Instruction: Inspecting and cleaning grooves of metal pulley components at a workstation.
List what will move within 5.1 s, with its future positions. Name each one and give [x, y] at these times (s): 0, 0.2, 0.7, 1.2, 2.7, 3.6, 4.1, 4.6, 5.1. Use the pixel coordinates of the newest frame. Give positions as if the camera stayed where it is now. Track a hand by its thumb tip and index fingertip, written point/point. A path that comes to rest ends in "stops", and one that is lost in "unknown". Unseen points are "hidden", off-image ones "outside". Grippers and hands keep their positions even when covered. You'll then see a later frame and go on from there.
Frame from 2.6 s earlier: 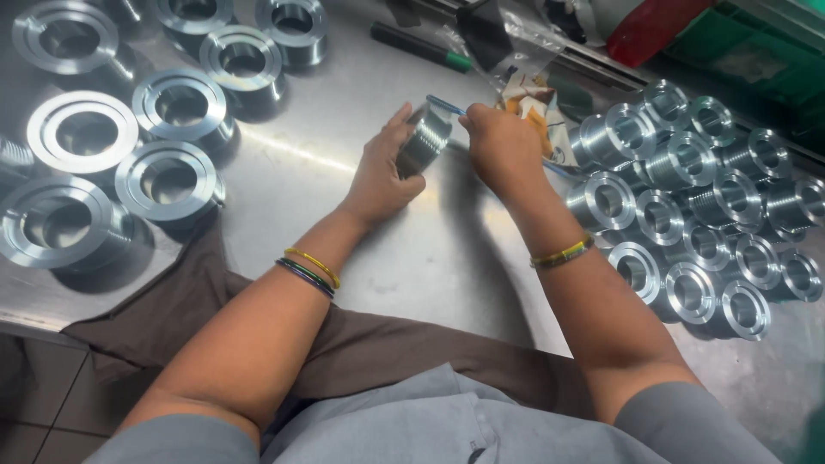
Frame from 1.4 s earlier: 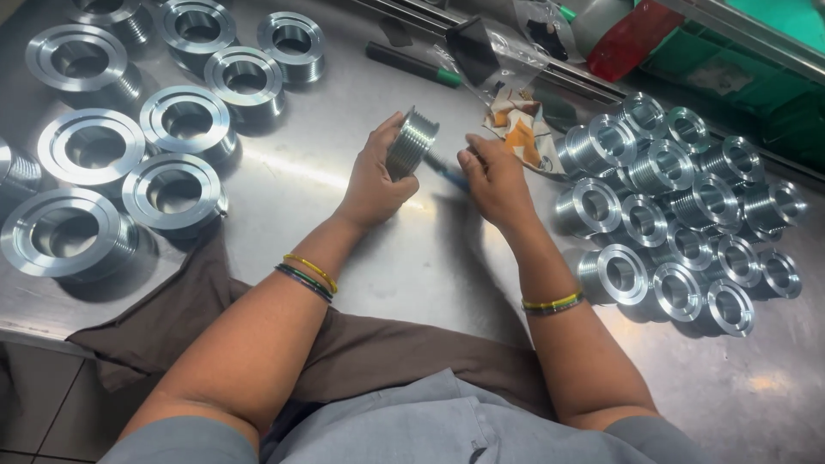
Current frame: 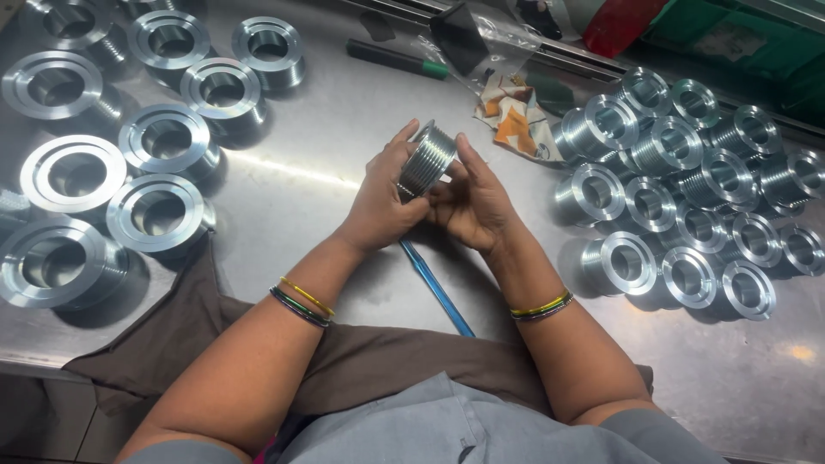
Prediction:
grooved metal pulley: [427, 159] [424, 158] [422, 159] [386, 136] [570, 160] [648, 170] [623, 173] stops
grooved metal pulley: [223, 94] [223, 94] [223, 94] [223, 94] [223, 94] [275, 106] [356, 115] [417, 142] [420, 146]
left hand: [426, 198]/[428, 154] [429, 193]/[424, 148] [429, 194]/[424, 143] [349, 113]/[379, 123] [396, 108]/[384, 87] [323, 138]/[297, 126] [365, 110]/[361, 102] [421, 182]/[420, 149] [418, 185]/[417, 138]
right hand: [466, 138]/[428, 149] [427, 179]/[440, 128] [456, 145]/[425, 140] [440, 143]/[418, 143] [518, 198]/[526, 177] [626, 182]/[674, 149] [485, 152]/[488, 129] [429, 146]/[415, 125] [458, 126]/[425, 124]

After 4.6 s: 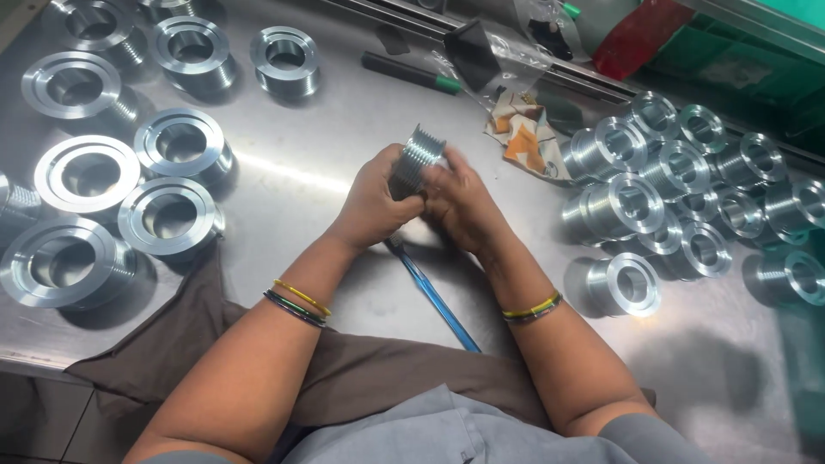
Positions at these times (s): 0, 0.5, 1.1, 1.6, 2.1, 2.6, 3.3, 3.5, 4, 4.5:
grooved metal pulley: [420, 160] [423, 164] [424, 163] [416, 159] [411, 145] [400, 172] [538, 190] [545, 207] stops
grooved metal pulley: [183, 147] [183, 147] [183, 147] [183, 147] [183, 147] [183, 147] [167, 124] [284, 127] [372, 107] [452, 126]
left hand: [423, 200]/[422, 168] [420, 202]/[420, 156] [424, 199]/[422, 162] [378, 138]/[400, 143] [369, 119]/[393, 134] [333, 114]/[418, 124] [297, 122]/[207, 86] [342, 143]/[316, 124] [395, 147]/[377, 116] [415, 188]/[414, 141]
right hand: [431, 166]/[419, 144] [460, 147]/[429, 144] [450, 162]/[440, 136] [458, 161]/[432, 169] [405, 188]/[420, 107] [398, 187]/[386, 158] [518, 212]/[536, 200] [501, 161]/[513, 144] [444, 133]/[412, 142] [429, 153]/[430, 116]

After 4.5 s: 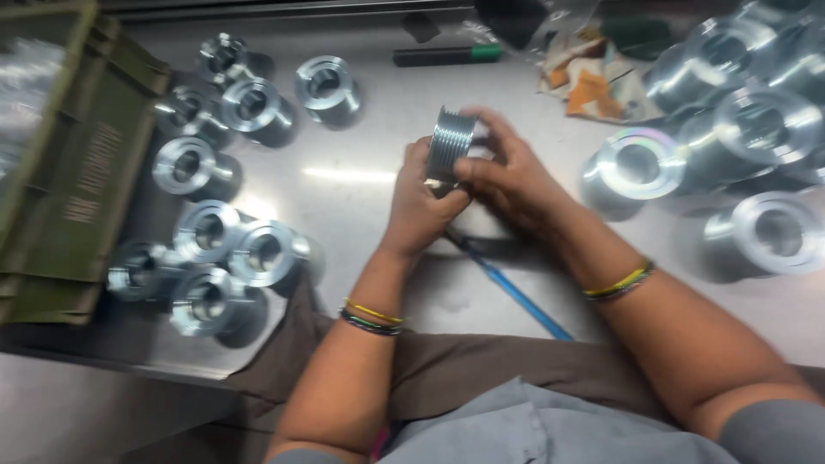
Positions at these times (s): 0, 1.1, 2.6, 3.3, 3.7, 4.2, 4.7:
grooved metal pulley: [450, 146] [457, 159] [419, 172] [532, 183] outside outside outside
grooved metal pulley: [267, 254] [267, 254] [267, 254] [267, 254] [267, 254] [266, 238] [345, 170]
grooved metal pulley: [706, 148] [706, 148] [706, 148] [706, 148] [706, 148] [706, 148] [709, 127]
grooved metal pulley: [766, 236] [766, 236] [766, 236] [766, 236] [766, 236] [766, 236] [768, 219]
left hand: [466, 190]/[453, 143] [470, 191]/[459, 149] [378, 145]/[434, 131] [401, 135]/[500, 139] [383, 158]/[329, 158] [366, 160]/[326, 161] [404, 159]/[374, 144]
right hand: [458, 160]/[461, 114] [464, 163]/[465, 116] [451, 202]/[418, 169] [516, 219]/[517, 174] outside [729, 133]/[773, 104] [655, 205]/[670, 159]

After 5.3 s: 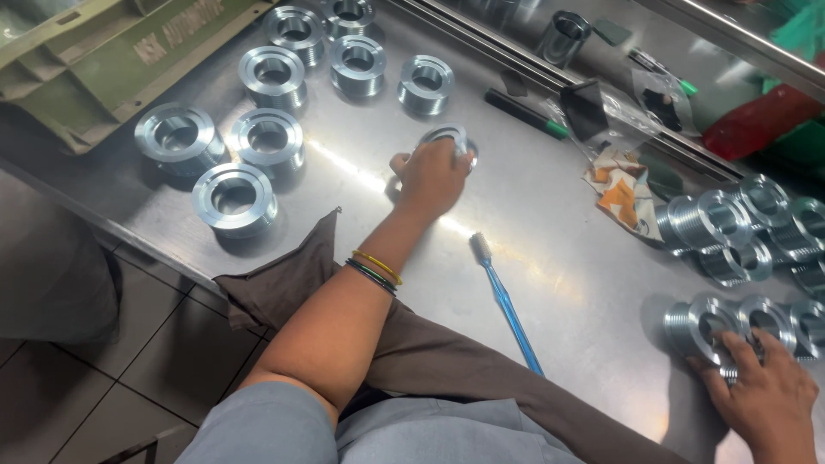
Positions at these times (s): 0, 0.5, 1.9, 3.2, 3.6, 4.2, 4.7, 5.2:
grooved metal pulley: [704, 329] [729, 292] [729, 292] [729, 292] [729, 292] [729, 292] [729, 292] hidden
grooved metal pulley: [446, 151] [488, 156] [502, 173] [488, 167] [478, 170] [482, 172] [481, 186] [555, 244]
grooved metal pulley: [733, 371] [757, 379] hidden hidden hidden hidden hidden hidden
left hand: [473, 160]/[459, 162] [480, 189]/[480, 152] [487, 211]/[495, 168] [454, 143]/[471, 159] [449, 139]/[466, 151] [451, 139]/[472, 148] [435, 130]/[501, 159] [493, 152]/[501, 163]
right hand: [698, 368]/[726, 342] [554, 157]/[504, 169] [508, 188]/[516, 153] [503, 199]/[498, 165] [488, 209]/[511, 149] [498, 206]/[512, 154] [492, 189]/[493, 148] [544, 264]/[560, 253]

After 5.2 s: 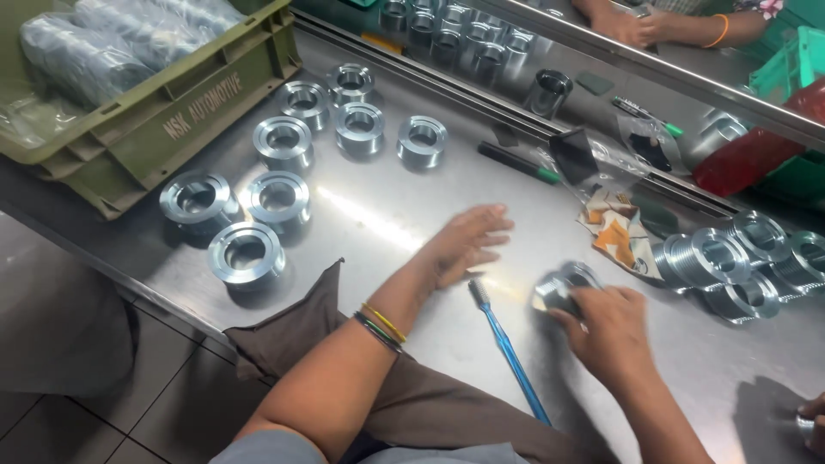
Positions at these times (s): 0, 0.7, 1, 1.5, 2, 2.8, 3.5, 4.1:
grooved metal pulley: [565, 291] [774, 372] stops
grooved metal pulley: [421, 142] [421, 142] [436, 127] [435, 129] [472, 163] [524, 201] stops
grooved metal pulley: [360, 130] [380, 109] [375, 112] [375, 115] [413, 152] [462, 197] stops
grooved metal pulley: [304, 106] [312, 81] [310, 85] [316, 84] [367, 127] [422, 156] stops
grooved metal pulley: [351, 85] [363, 63] [367, 65] [377, 77] [420, 113] [472, 149] stops
grooved metal pulley: [284, 143] [284, 143] [284, 143] [284, 143] [284, 143] [284, 143] [299, 146] [355, 155]
grooved metal pulley: [276, 201] [276, 201] [276, 201] [276, 201] [276, 201] [295, 200] [300, 193] [372, 197]
grooved metal pulley: [246, 256] [246, 256] [246, 256] [246, 256] [246, 256] [246, 256] [280, 257] [348, 260]
grooved metal pulley: [198, 202] [198, 202] [198, 202] [198, 202] [198, 202] [197, 197] [209, 190] [306, 206]
left hand: [496, 205]/[505, 214] [415, 90]/[362, 56] [433, 105]/[367, 71] [422, 123]/[371, 87] [460, 157]/[417, 119] [304, 152]/[250, 122] [316, 185]/[287, 149] [399, 182]/[359, 164]
right hand: [554, 313]/[569, 301] [593, 318]/[623, 292] [590, 318]/[618, 294] [592, 318]/[619, 296] [596, 314]/[622, 294] [602, 322]/[623, 303] [596, 315]/[616, 299] [592, 315]/[614, 299]

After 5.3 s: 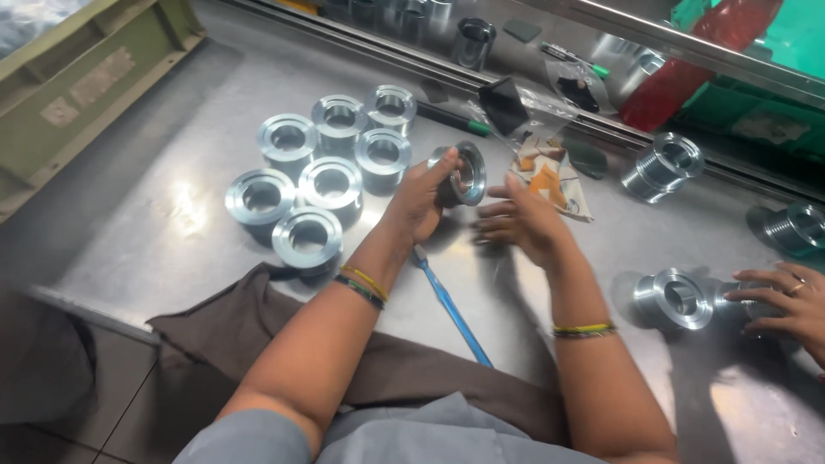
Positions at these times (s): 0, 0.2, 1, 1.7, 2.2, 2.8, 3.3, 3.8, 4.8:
grooved metal pulley: [462, 175] [473, 164] [484, 188] [492, 192] [493, 190] [492, 193] [499, 192] [499, 189] [482, 160]
brown cloth: [374, 367] [374, 367] [374, 367] [404, 378] [403, 405] [388, 394] stops
left hand: [462, 166]/[460, 179] [486, 186]/[482, 170] [475, 239]/[477, 173] [360, 398]/[358, 329] [360, 404]/[321, 386] [487, 230]/[482, 183] [494, 227]/[499, 181] [492, 226]/[499, 181] [486, 196]/[482, 139]
right hand: [514, 177]/[488, 194] [512, 170]/[459, 192] [514, 183]/[481, 181] [522, 187]/[491, 179] [521, 187]/[490, 179] [514, 196]/[492, 178] [499, 207]/[513, 159] [499, 201]/[511, 167] [490, 211]/[479, 247]

